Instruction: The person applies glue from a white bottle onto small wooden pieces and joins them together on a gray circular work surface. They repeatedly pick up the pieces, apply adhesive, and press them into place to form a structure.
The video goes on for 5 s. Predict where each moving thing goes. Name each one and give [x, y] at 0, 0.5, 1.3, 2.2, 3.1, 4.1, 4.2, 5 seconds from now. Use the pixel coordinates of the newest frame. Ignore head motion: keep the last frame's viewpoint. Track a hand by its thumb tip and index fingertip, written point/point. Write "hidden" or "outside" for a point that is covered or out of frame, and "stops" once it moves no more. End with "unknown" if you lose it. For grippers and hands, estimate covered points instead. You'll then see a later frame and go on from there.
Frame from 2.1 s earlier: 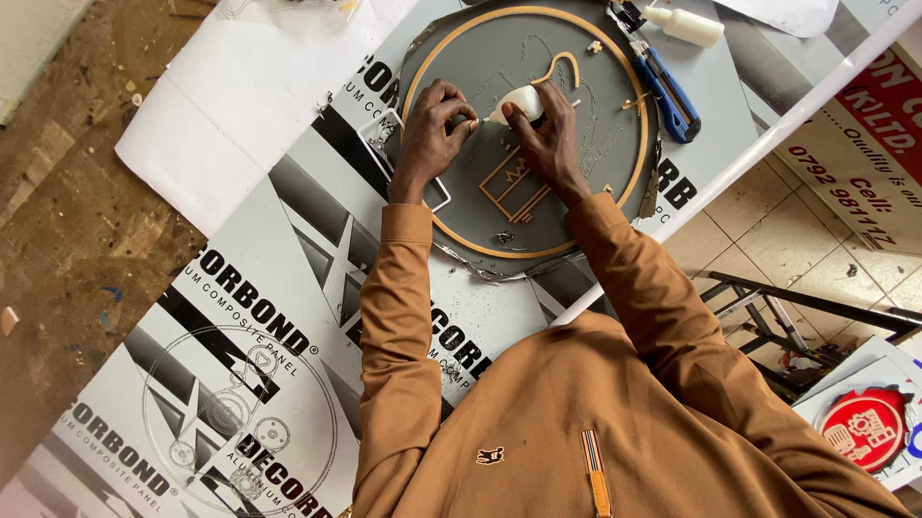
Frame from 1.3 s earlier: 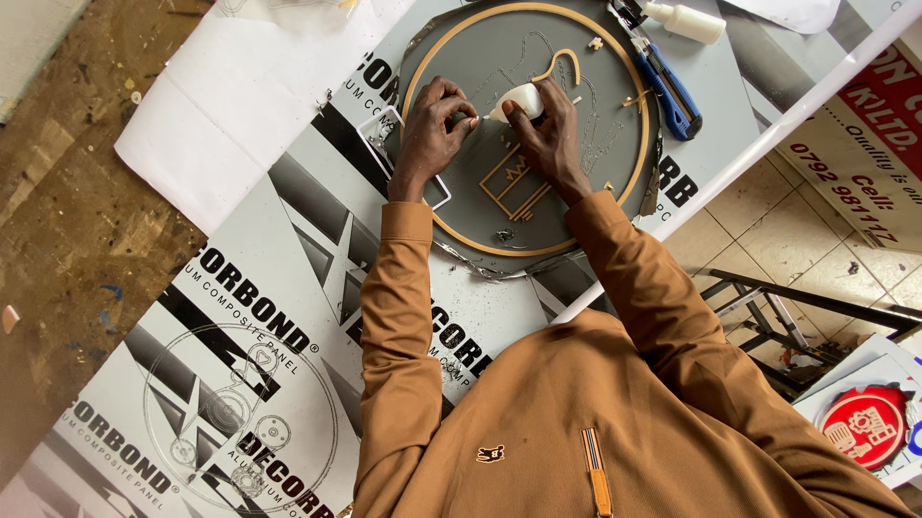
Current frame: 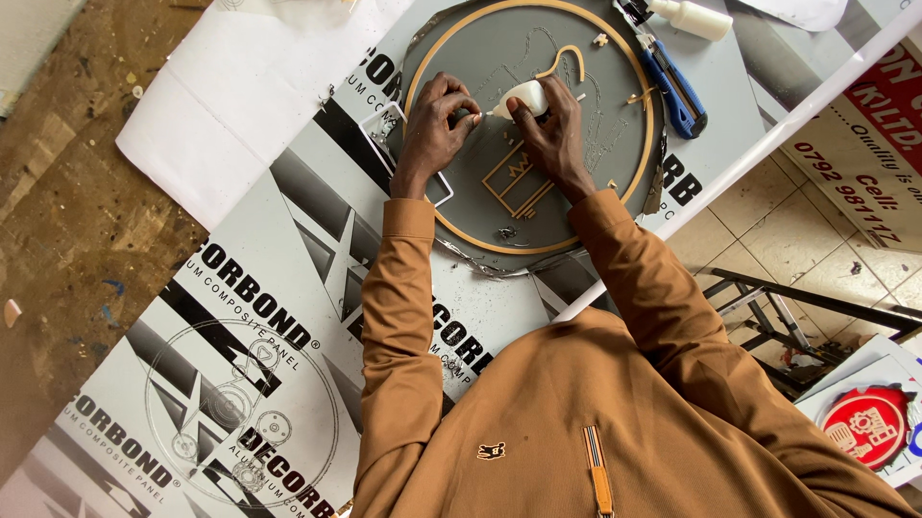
white glue bottle: [523, 99] [524, 100] [524, 99] [523, 100] [556, 79] [567, 79] stops
right hand: [511, 96]/[528, 101] [511, 98]/[527, 100] [511, 97]/[527, 98] [510, 100]/[524, 97] [566, 73]/[555, 72] [577, 75]/[562, 70] stops

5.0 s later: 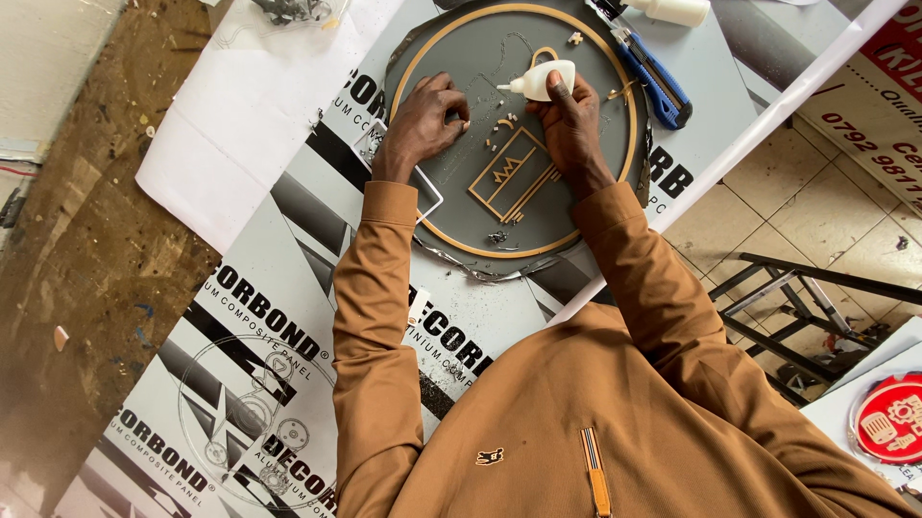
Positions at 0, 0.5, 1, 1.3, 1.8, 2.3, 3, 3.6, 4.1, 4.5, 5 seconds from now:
white glue bottle: [543, 81] [533, 77] [481, 53] stops
right hand: [552, 76]/[538, 71] [516, 96]/[529, 61] [487, 75]/[479, 6] [480, 115]/[481, 115] [467, 128]/[471, 128] [462, 125]/[471, 126] [462, 122]/[469, 121] [465, 124]/[468, 122] [465, 122]/[467, 120] [482, 108]/[476, 103] [499, 86]/[495, 82]

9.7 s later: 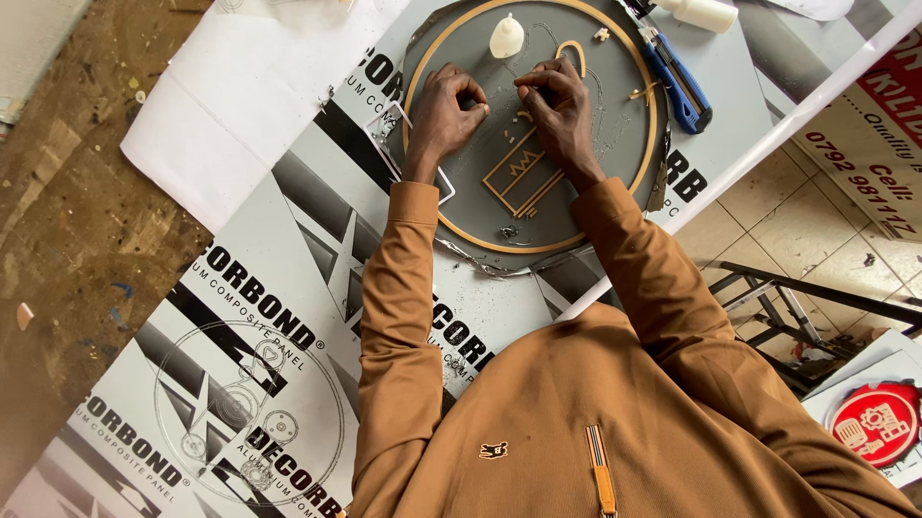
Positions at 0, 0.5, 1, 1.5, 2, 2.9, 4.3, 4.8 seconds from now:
tiny wooden piece: [484, 108] [485, 109] [483, 109] [494, 111] [516, 117] [551, 121] [604, 189] [568, 190]
left hand: [483, 108]/[482, 104] [484, 109]/[480, 104] [486, 110]/[481, 103] [495, 109]/[493, 106] [516, 118]/[517, 115] [549, 115]/[550, 109] [601, 184]/[600, 186] [568, 187]/[564, 191]
right hand: [520, 86]/[514, 80] [521, 87]/[515, 82] [523, 84]/[520, 81] [543, 77]/[534, 75] [544, 76]/[534, 79] [555, 124]/[555, 116] [608, 192]/[610, 193] [574, 194]/[572, 194]

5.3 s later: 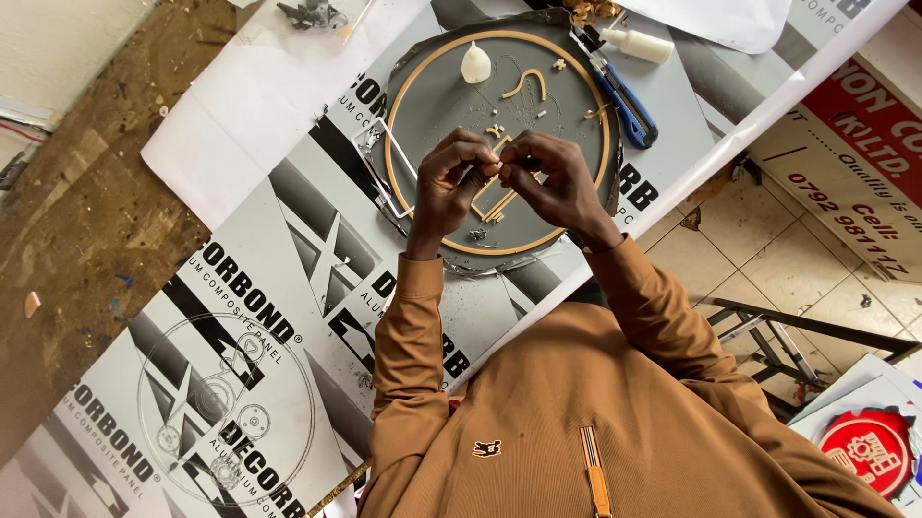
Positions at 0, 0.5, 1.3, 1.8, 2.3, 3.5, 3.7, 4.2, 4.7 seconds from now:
tiny wooden piece: [500, 165] [495, 172] [496, 170] [502, 171] [487, 167] [476, 153] [462, 153] [460, 141] [438, 135]
left hand: [496, 160]/[497, 162] [490, 168]/[492, 165] [498, 176]/[495, 176] [501, 171]/[502, 171] [483, 164]/[480, 166] [467, 151]/[468, 150] [455, 154]/[453, 151] [454, 143]/[453, 136] [437, 140]/[434, 132]
right hand: [504, 166]/[498, 168] [497, 169]/[494, 171] [500, 176]/[499, 179] [509, 168]/[504, 170] [490, 169]/[485, 168] [555, 119]/[548, 127] [566, 102]/[562, 133] [578, 124]/[576, 119] [513, 107]/[509, 95]

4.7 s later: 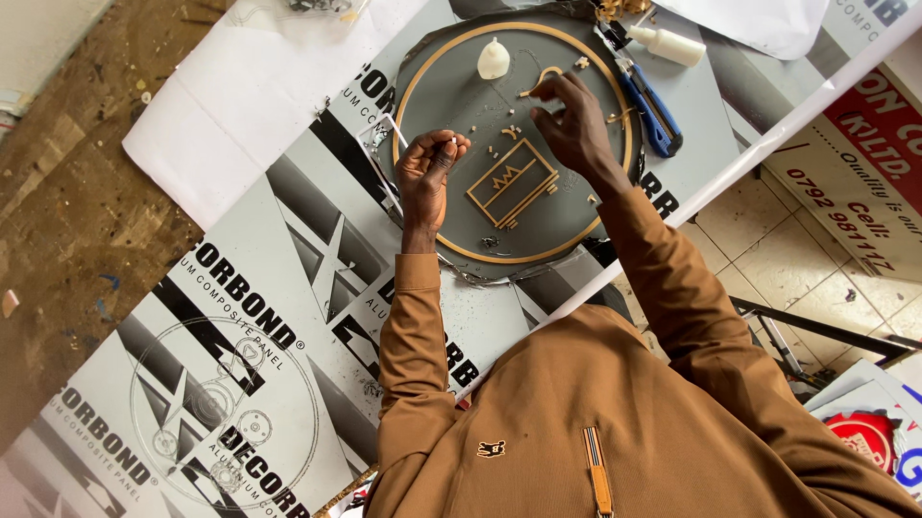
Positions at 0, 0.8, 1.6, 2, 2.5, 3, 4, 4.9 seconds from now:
white glue bottle: [493, 60] [519, 88] [518, 116] stops
tiny wooden piece: [455, 140] [468, 127] stops
left hand: [454, 146]/[451, 137] [463, 123]/[465, 124] stops
right hand: [535, 111]/[532, 97] [514, 97]/[513, 70] [509, 115]/[519, 110] stops

